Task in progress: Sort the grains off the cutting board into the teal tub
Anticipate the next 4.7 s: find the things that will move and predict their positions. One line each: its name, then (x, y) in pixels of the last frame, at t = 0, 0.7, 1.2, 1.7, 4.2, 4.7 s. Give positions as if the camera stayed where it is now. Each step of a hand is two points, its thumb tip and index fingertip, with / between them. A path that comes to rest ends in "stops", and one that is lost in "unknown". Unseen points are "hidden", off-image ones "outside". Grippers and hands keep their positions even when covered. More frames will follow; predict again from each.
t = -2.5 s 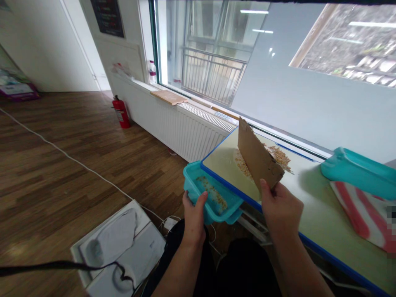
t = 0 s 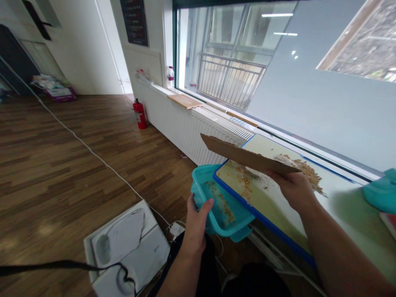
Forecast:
teal plastic tub: (220, 203) (220, 205) (214, 192) (216, 193) hidden (217, 194)
brown cardboard piece: (249, 157) (254, 169) (288, 167) (310, 184) (268, 181) (301, 169)
small pile of yellow and white grains: (245, 178) (245, 184) (241, 179) (245, 179) (235, 179) (236, 178)
left hand: (211, 195)/(196, 192) (209, 196)/(195, 191) (204, 184)/(195, 180) (203, 182)/(199, 180) unknown
right hand: (267, 172)/(269, 175) (271, 180)/(271, 175) (297, 192)/(301, 206) (309, 214)/(311, 237) (248, 207)/(247, 214) (285, 200)/(286, 211)

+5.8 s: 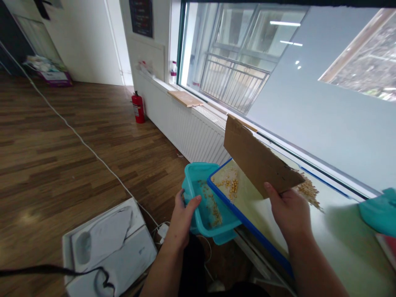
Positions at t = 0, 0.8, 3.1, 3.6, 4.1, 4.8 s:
brown cardboard piece: (257, 158) (258, 165) hidden (274, 158) (263, 135) (253, 148)
right hand: (266, 183)/(266, 191) (268, 190)/(270, 201) unknown

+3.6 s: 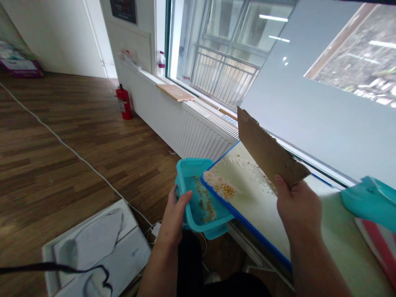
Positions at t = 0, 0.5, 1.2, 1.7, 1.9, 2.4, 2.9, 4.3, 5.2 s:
teal plastic tub: (202, 197) (201, 199) (199, 198) (200, 198) (200, 198) (202, 202) (205, 203) (202, 208) (202, 207)
brown cardboard piece: (267, 152) (256, 129) (246, 142) (247, 154) (247, 160) (251, 169) (256, 176) hidden (278, 178)
left hand: (188, 188)/(181, 183) (188, 189)/(181, 184) (186, 184)/(182, 180) (187, 185)/(182, 181) (185, 186)/(179, 182) (187, 190)/(179, 185) (188, 194)/(178, 188) (188, 203)/(174, 195) (189, 202)/(174, 196)
right hand: (277, 177)/(276, 184) (268, 141)/(275, 140) (261, 154)/(263, 152) (262, 166)/(262, 161) (262, 170)/(261, 167) (263, 176)/(260, 169) (267, 177)/(261, 173) unknown

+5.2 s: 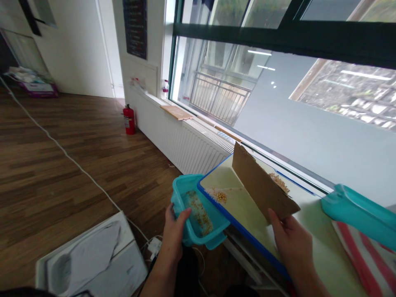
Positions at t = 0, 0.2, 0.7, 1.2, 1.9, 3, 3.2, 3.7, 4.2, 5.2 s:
teal plastic tub: (199, 211) (199, 210) (199, 211) (199, 211) (201, 212) (198, 211) (200, 211) (200, 204) stops
brown cardboard piece: (260, 183) (259, 182) (252, 183) (236, 182) (232, 185) (225, 190) (235, 187) (238, 183) (229, 185) (236, 184)
small pile of yellow and white grains: (220, 196) (220, 196) (220, 196) (220, 196) (219, 197) (204, 191) (199, 209) stops
left hand: (187, 205)/(174, 202) (187, 205)/(175, 202) (189, 205)/(174, 201) (190, 206)/(175, 202) (194, 206)/(177, 203) (193, 206)/(175, 203) (191, 206)/(175, 202) (192, 200)/(178, 196) stops
right hand: (270, 212)/(273, 223) (269, 211)/(272, 221) (260, 211)/(264, 225) (245, 214)/(248, 227) (235, 216)/(240, 235) (223, 225)/(231, 244) (228, 222)/(238, 237) (245, 210)/(253, 227) (233, 213)/(242, 231) (237, 212)/(244, 234)

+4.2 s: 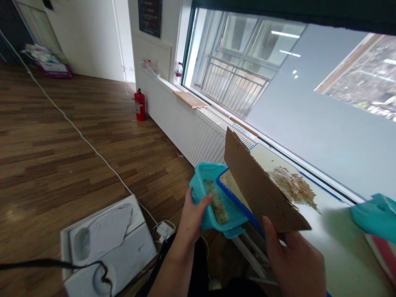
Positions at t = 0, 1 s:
brown cardboard piece: (259, 185) (269, 185)

